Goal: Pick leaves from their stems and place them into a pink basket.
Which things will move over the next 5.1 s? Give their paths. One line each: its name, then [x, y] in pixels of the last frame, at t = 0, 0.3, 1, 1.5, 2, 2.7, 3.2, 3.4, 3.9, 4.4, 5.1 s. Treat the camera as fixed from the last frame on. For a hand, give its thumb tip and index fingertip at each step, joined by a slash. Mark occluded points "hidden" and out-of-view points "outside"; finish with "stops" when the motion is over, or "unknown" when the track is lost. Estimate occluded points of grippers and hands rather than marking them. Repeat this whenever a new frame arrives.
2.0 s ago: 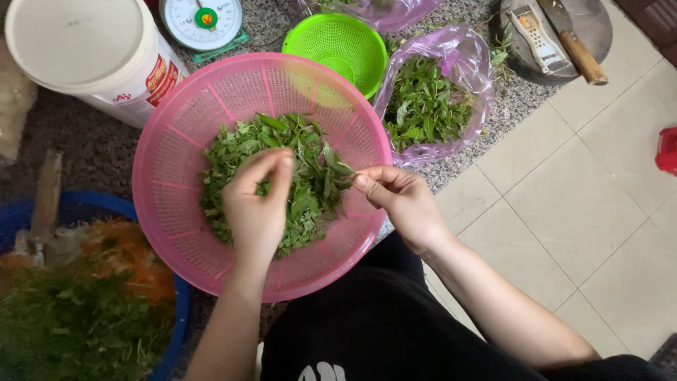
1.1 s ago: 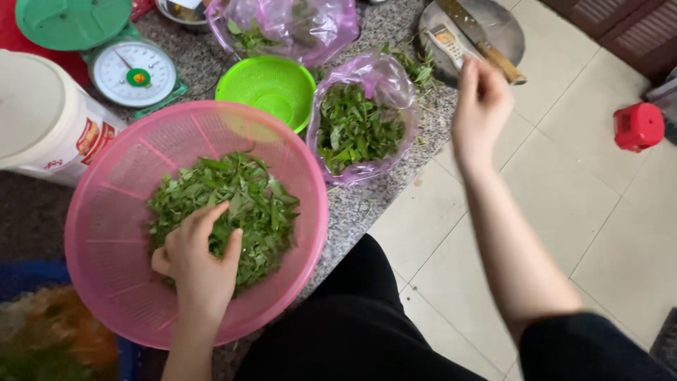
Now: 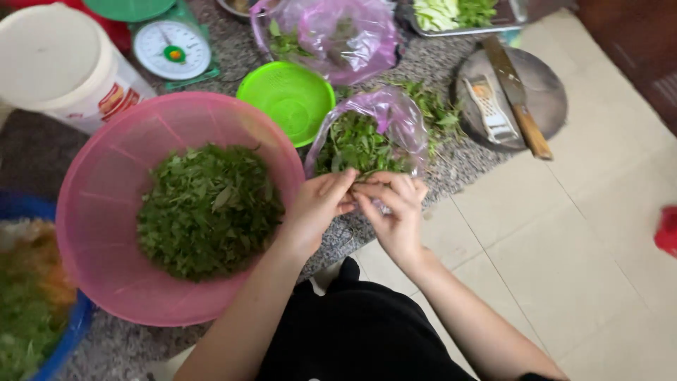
herb sprig with long leaves: [358, 178] [351, 167] [237, 155] [158, 194] [155, 200] [155, 213] [151, 214] [164, 220] [164, 224] [168, 233] [185, 225]
left hand: [348, 174]/[360, 180] [330, 179]/[336, 178] [165, 173]/[146, 150] [144, 207]/[129, 199] [142, 219]/[132, 214] [121, 231]/[102, 221] [126, 218]/[125, 209] [127, 222]/[121, 215] [126, 247]/[125, 230] [139, 230]/[128, 236] [100, 236]/[89, 216]
right hand: [357, 198]/[360, 190] [372, 190]/[371, 180] [258, 177]/[263, 174] [195, 204]/[190, 209] [195, 212]/[185, 219] [186, 220]/[176, 230] [188, 231]/[184, 244] [187, 234]/[183, 247] [187, 235]/[193, 241] [180, 245]/[194, 244] [195, 238]/[206, 236]

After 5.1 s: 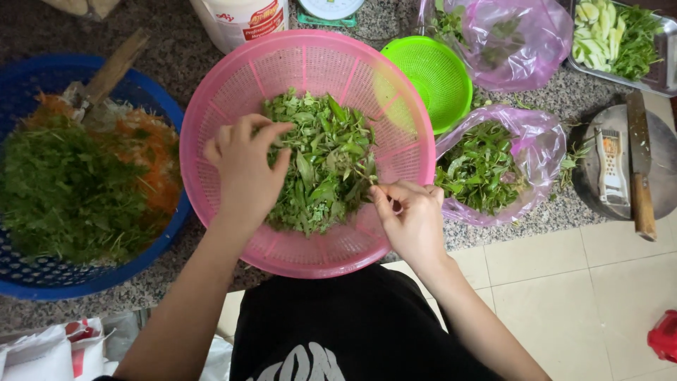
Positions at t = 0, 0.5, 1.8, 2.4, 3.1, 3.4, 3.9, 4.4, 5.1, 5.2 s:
herb sprig with pale leaves: hidden hidden [522, 150] [443, 172] [397, 167] [396, 167] [390, 173] [383, 173] [413, 175] hidden
left hand: [288, 152]/[289, 130] [330, 176]/[338, 167] [402, 202]/[412, 184] [443, 168]/[453, 158] [351, 138]/[347, 128] [384, 171]/[382, 147] [335, 136]/[339, 129] [366, 160]/[368, 153] [379, 181]/[381, 176] [364, 173]/[363, 165]
right hand: [373, 193]/[378, 194] [374, 196]/[382, 197] [520, 162]/[520, 165] [451, 177]/[437, 164] [414, 183]/[411, 163] [412, 183]/[407, 165] [404, 184]/[403, 166] [400, 180]/[393, 172] [425, 168]/[429, 158] [498, 151]/[504, 145]

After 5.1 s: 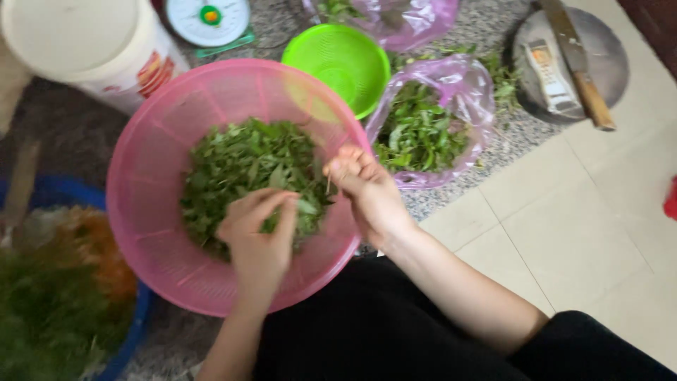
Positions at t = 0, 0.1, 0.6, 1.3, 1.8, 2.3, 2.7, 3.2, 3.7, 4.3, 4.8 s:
small green herb sprig: hidden hidden hidden [427, 143] [318, 191] [303, 195] [296, 185] [299, 184] hidden hidden hidden
left hand: [291, 203]/[293, 196] [277, 200]/[274, 192] [298, 206]/[295, 191] [347, 190]/[354, 182] [302, 192]/[310, 184] [301, 205]/[302, 197] [277, 193]/[280, 187] [289, 199]/[287, 189] [276, 200]/[267, 174] [302, 203]/[303, 183] [312, 210]/[316, 192]
right hand: [336, 169]/[338, 156] [398, 124]/[404, 114] [467, 131]/[467, 130] [435, 146]/[434, 144] [337, 184]/[340, 167] [299, 189]/[302, 183] [310, 175]/[311, 176] [313, 175]/[311, 178] [576, 61]/[570, 58] [444, 156]/[461, 144] [448, 128]/[459, 124]

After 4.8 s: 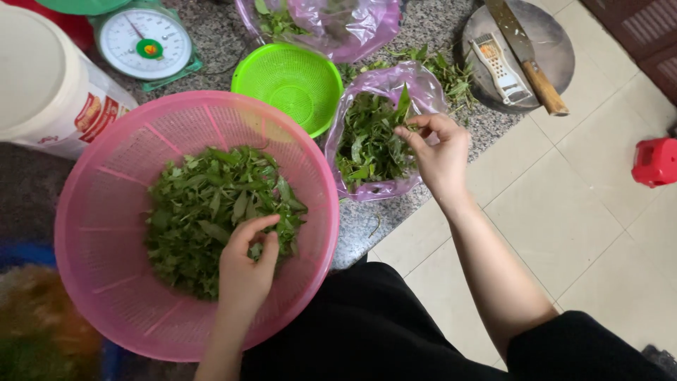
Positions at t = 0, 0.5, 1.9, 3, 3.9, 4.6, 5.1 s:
short leafy herb sprig: [402, 114] [281, 203] [380, 108] hidden hidden hidden hidden
left hand: [274, 237]/[275, 218] [278, 220]/[268, 209] [207, 227]/[210, 217] [227, 232]/[227, 226] [180, 231]/[179, 230] [317, 200]/[308, 172] [320, 170]/[320, 152]
right hand: [398, 132]/[408, 127] [292, 227]/[289, 214] [387, 103]/[384, 107] [247, 232]/[241, 220] [250, 176]/[238, 182] [406, 125]/[398, 125] [438, 107]/[440, 112]

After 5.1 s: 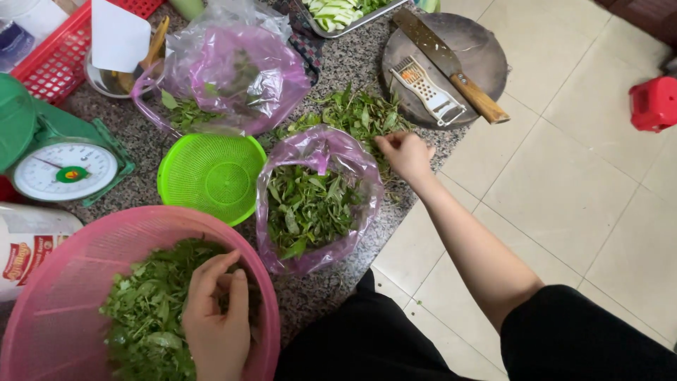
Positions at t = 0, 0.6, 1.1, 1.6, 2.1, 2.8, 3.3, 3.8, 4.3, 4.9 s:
thin green herb stalk: [377, 138] [374, 132] [306, 198] [317, 204] [299, 204] hidden hidden hidden hidden hidden
herb sprig with narrow leaves: hidden hidden hidden hidden hidden hidden hidden hidden [304, 218] [219, 331]
left hand: [242, 274]/[237, 254] [245, 267]/[242, 251] [299, 207]/[267, 164] [232, 198]/[226, 195] [292, 206]/[281, 203] [295, 226]/[299, 223] [181, 321]/[147, 305] [209, 337]/[186, 309] [233, 343]/[237, 324] [207, 362]/[232, 339]
right hand: [376, 141]/[382, 144] [376, 132]/[377, 134] [315, 205]/[319, 198] [314, 210]/[319, 208] [309, 209]/[312, 204] [365, 146]/[356, 152] [365, 134]/[362, 128] [299, 196]/[311, 178] [324, 216]/[316, 217] [238, 320]/[230, 318]

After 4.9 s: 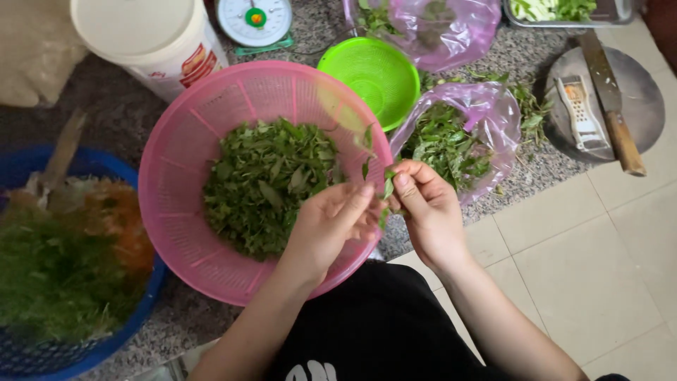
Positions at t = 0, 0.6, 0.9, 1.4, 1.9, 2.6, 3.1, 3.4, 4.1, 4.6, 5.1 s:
herb sprig with narrow leaves: [379, 178] [345, 181] hidden hidden hidden hidden hidden hidden hidden hidden hidden
branched leafy herb sprig: hidden hidden hidden hidden [455, 142] [419, 170] [355, 181] [345, 181] [334, 185] [332, 188] [327, 183]
left hand: [364, 192]/[377, 192] [334, 188]/[339, 173] [292, 181]/[280, 157] [322, 202]/[302, 167] [342, 201]/[328, 169] [408, 186]/[405, 159] [328, 162]/[356, 171] [334, 182]/[342, 178] [327, 182]/[338, 181] [308, 172]/[316, 168] [308, 183]/[317, 180]
right hand: [401, 177]/[392, 173] [361, 203]/[357, 195] [371, 204]/[369, 180] [445, 148]/[454, 143] [463, 150]/[470, 150] [424, 176]/[430, 170] [371, 185]/[373, 172] [354, 194]/[355, 169] [403, 148]/[391, 146] [339, 203]/[344, 199] [346, 182]/[348, 184]

